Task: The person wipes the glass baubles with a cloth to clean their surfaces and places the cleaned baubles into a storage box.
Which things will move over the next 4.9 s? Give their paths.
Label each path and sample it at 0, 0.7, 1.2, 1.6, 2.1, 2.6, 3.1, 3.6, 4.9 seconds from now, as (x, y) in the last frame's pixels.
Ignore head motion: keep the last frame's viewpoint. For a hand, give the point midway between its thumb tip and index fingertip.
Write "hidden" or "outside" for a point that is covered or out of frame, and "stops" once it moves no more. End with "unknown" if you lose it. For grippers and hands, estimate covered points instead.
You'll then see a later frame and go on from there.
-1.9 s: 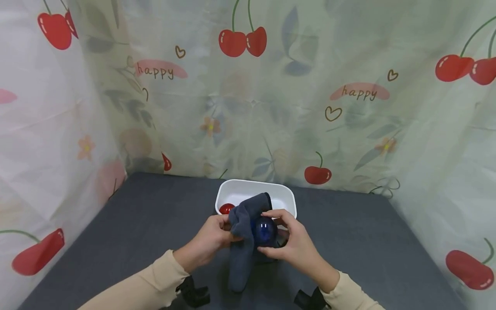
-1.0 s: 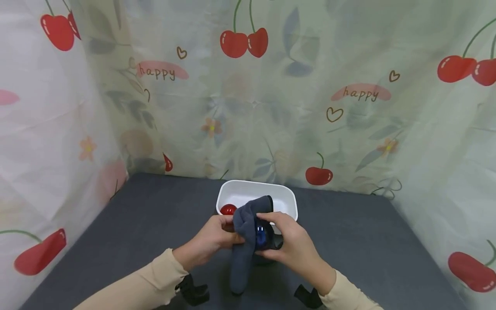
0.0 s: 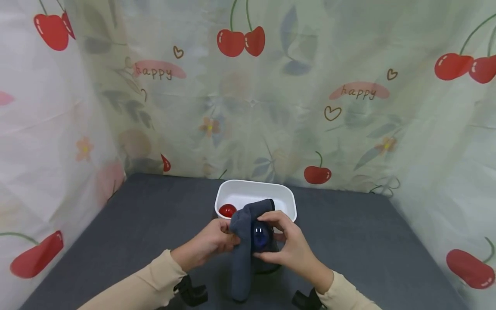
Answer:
dark gray cloth: (244, 245) (245, 241) (247, 234) (245, 234) (243, 239) (239, 241) (238, 244) (240, 240) (243, 240)

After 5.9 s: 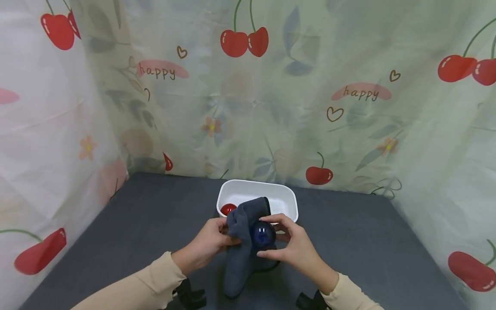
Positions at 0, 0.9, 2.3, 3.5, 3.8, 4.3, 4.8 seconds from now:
blue glass bauble: (263, 235) (262, 239) (265, 234) (280, 206) (280, 201) (274, 204) (271, 209)
dark gray cloth: (243, 242) (244, 241) (246, 240) (186, 222) (175, 225) (196, 250) (194, 250)
left hand: (245, 231) (247, 232) (249, 233) (187, 209) (183, 215) (204, 245) (209, 268)
right hand: (258, 234) (256, 236) (261, 230) (279, 203) (278, 198) (272, 200) (270, 206)

